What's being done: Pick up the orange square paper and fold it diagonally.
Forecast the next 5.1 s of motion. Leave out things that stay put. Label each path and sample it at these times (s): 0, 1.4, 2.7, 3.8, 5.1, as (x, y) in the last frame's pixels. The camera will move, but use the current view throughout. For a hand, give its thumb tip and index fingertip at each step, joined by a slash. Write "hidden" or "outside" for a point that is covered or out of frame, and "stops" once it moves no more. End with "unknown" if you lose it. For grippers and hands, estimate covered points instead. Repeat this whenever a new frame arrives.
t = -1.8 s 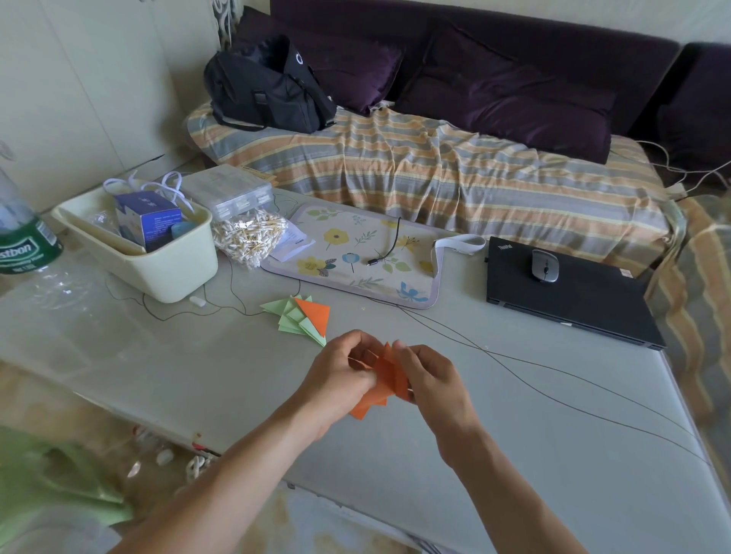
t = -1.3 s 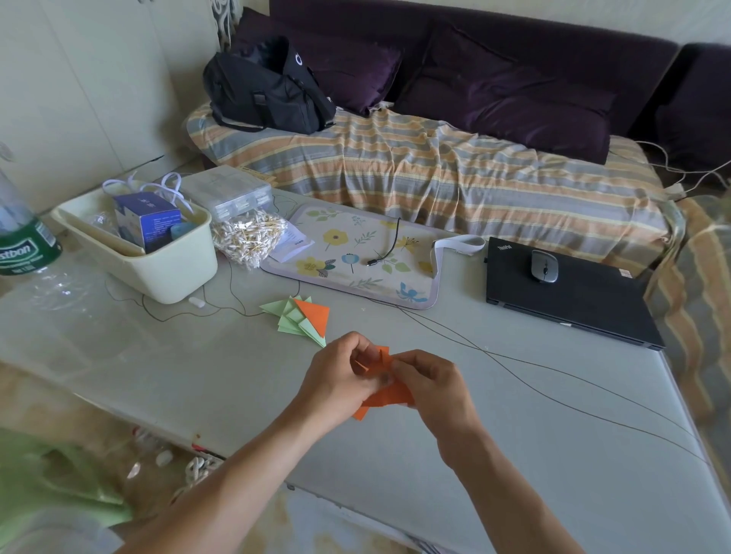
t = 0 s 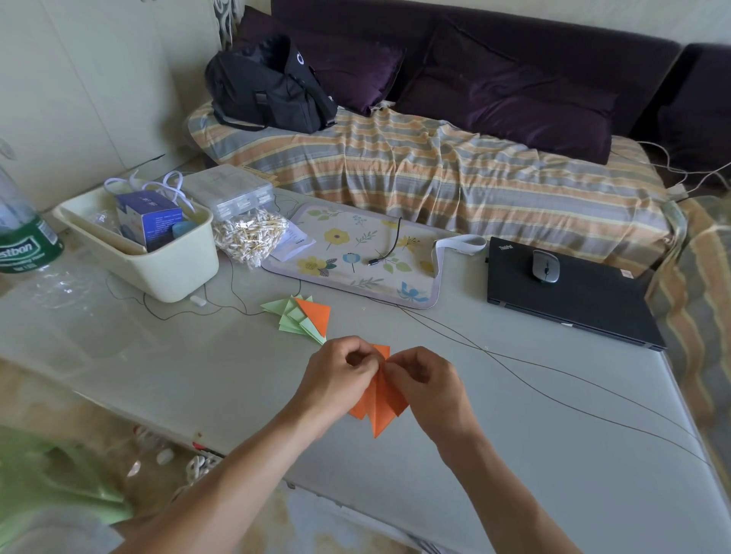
orange paper folded into a cone shape: (382, 397) (390, 373) (391, 387) (387, 380) (383, 392)
left hand: (372, 357)/(383, 364) (363, 355)/(366, 356) (374, 373)/(382, 377) (361, 367)/(367, 371) (370, 375)/(379, 382)
right hand: (391, 368)/(387, 369) (384, 354)/(391, 369) (400, 372)/(394, 380) (401, 366)/(397, 373) (387, 381)/(384, 385)

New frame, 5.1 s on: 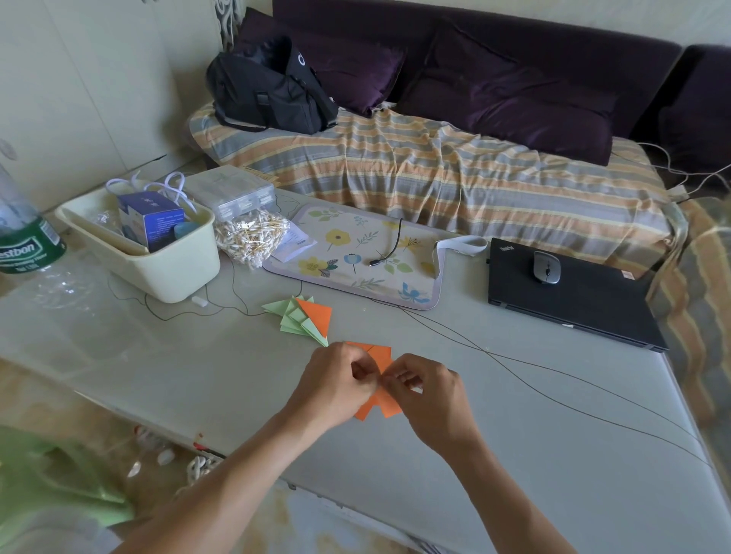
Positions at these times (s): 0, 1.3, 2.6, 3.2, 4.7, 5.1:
orange paper folded into a cone shape: (385, 393) (381, 389) (384, 373) (382, 380) (332, 349) (317, 317)
left hand: (372, 376)/(381, 383) (373, 375)/(379, 383) (379, 374)/(375, 383) (372, 368)/(373, 377) (284, 363)/(296, 341) (291, 355)/(295, 338)
right hand: (389, 382)/(385, 386) (391, 378)/(390, 386) (403, 374)/(399, 384) (409, 372)/(404, 381) (358, 363)/(351, 363) (336, 340)/(330, 335)

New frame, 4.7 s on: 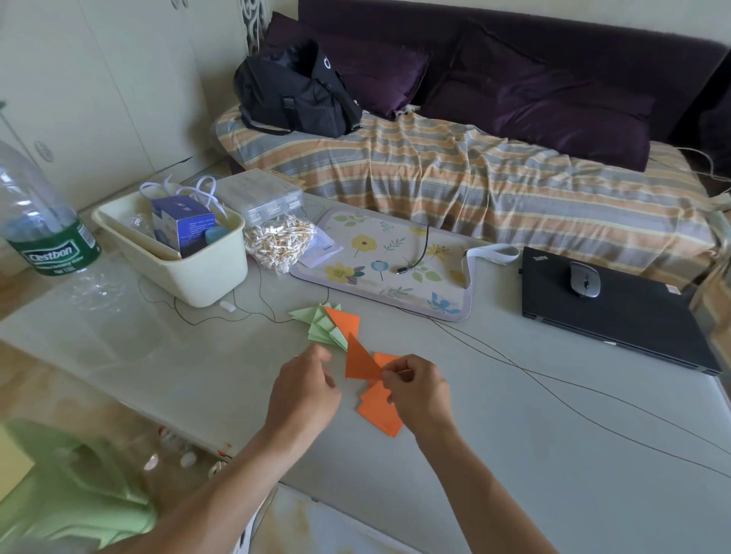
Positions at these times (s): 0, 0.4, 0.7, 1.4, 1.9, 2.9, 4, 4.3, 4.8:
orange paper folded into a cone shape: (361, 361) (345, 326) stops
orange square paper: (382, 408) (382, 408) (382, 408) (390, 387) (386, 389) (424, 389) (401, 395) (413, 391) (403, 391)
orange square paper: hidden hidden hidden (378, 417) (382, 423) (391, 404) (419, 444) stops
left hand: (314, 375)/(326, 352) (322, 366)/(325, 349) (323, 373)/(329, 357) (342, 388)/(349, 373) (372, 391)/(368, 403) (379, 381)/(368, 404) (385, 365)/(396, 363) (392, 364)/(397, 367) (401, 342)/(400, 366)
right hand: (389, 377)/(382, 376) (366, 352)/(360, 346) (389, 369)/(389, 354) (377, 401)/(411, 373) (367, 406)/(380, 381) (459, 381)/(463, 401) (426, 384)/(422, 376) (436, 370)/(440, 362) (426, 384)/(415, 368)

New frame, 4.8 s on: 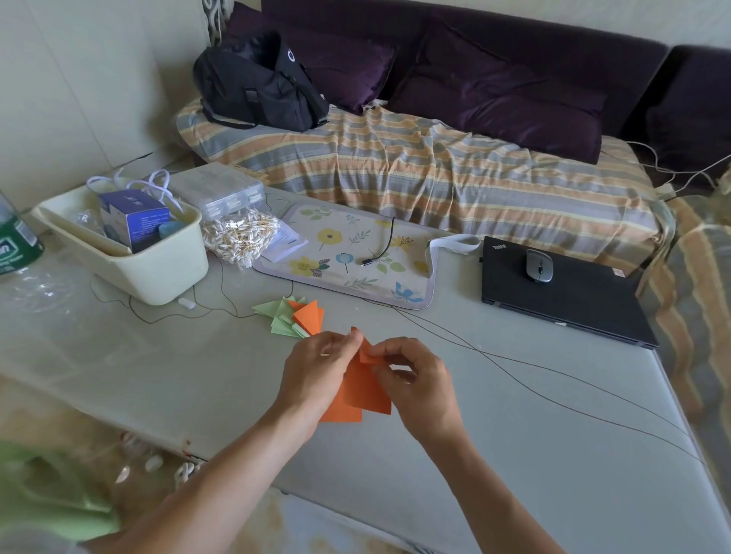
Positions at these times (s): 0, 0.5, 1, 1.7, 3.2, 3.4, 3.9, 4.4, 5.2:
orange square paper: (368, 379) (366, 398) (366, 385) (361, 388) (360, 398) (363, 396) (374, 383) (363, 396) (356, 398)
left hand: (358, 329)/(358, 353) (365, 361)/(358, 374) (364, 366)/(361, 375) (360, 376)/(371, 372) (370, 347)/(371, 344) (367, 348)/(371, 345) (368, 358)/(377, 350) (371, 353)/(373, 351) (365, 345)/(365, 344)
right hand: (384, 369)/(372, 354) (393, 376)/(363, 354) (378, 380)/(382, 382) (382, 376)/(384, 374) (358, 372)/(370, 391) (361, 369)/(375, 392) (376, 356)/(382, 378) (361, 370)/(378, 393) (361, 369)/(369, 391)

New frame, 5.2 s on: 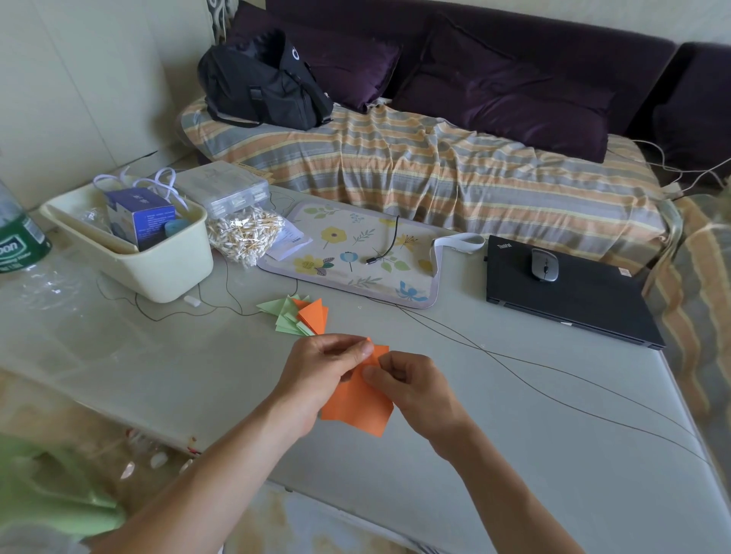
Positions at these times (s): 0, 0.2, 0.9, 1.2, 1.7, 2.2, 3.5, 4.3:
orange square paper: (361, 396) (362, 395) (375, 386) (377, 382) (377, 395) (379, 397) (360, 394) (377, 380)
left hand: (370, 344)/(370, 343) (371, 340)/(373, 338) (371, 350)/(373, 351) (373, 351)/(373, 347) (378, 367)/(384, 363) (378, 365)/(386, 362) (365, 344)/(367, 344) (370, 356)/(374, 351)
right hand: (367, 368)/(374, 390) (365, 366)/(365, 384) (375, 358)/(382, 380) (382, 351)/(382, 369) (396, 348)/(388, 359) (403, 345)/(394, 361) (365, 383)/(376, 402) (379, 361)/(394, 384)

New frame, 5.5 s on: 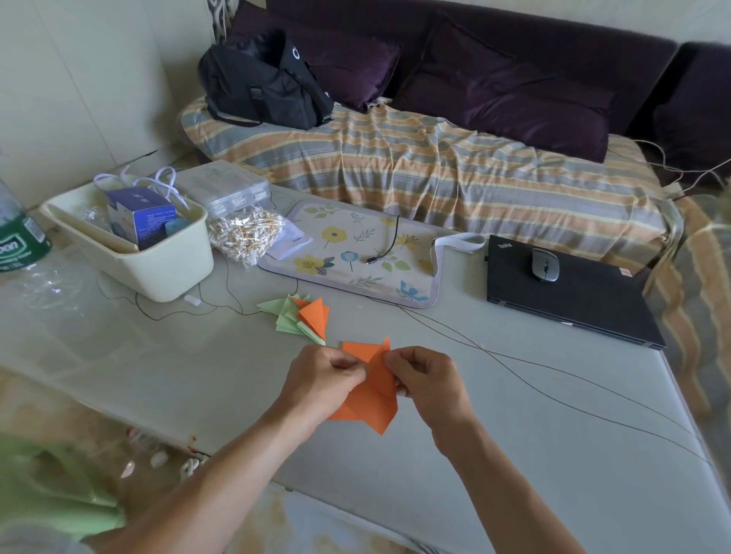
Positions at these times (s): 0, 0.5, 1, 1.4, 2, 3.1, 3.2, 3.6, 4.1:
orange square paper: (371, 390) (366, 380) (366, 368) (372, 378) (375, 386) (372, 359) (370, 358) (370, 361) (373, 379)
left hand: (367, 369)/(372, 372) (359, 355)/(363, 358) (354, 349)/(357, 351) (350, 373)/(352, 384) (368, 395)/(360, 396) (345, 351)/(352, 354) (344, 349)/(349, 352) (356, 328)/(360, 357) (364, 362)/(359, 357)
right hand: (389, 358)/(385, 367) (384, 364)/(381, 377) (385, 368)/(381, 377) (396, 373)/(390, 380) (384, 361)/(387, 373) (384, 368)/(382, 362) (384, 367)/(380, 355) (397, 368)/(378, 360) (389, 360)/(374, 369)

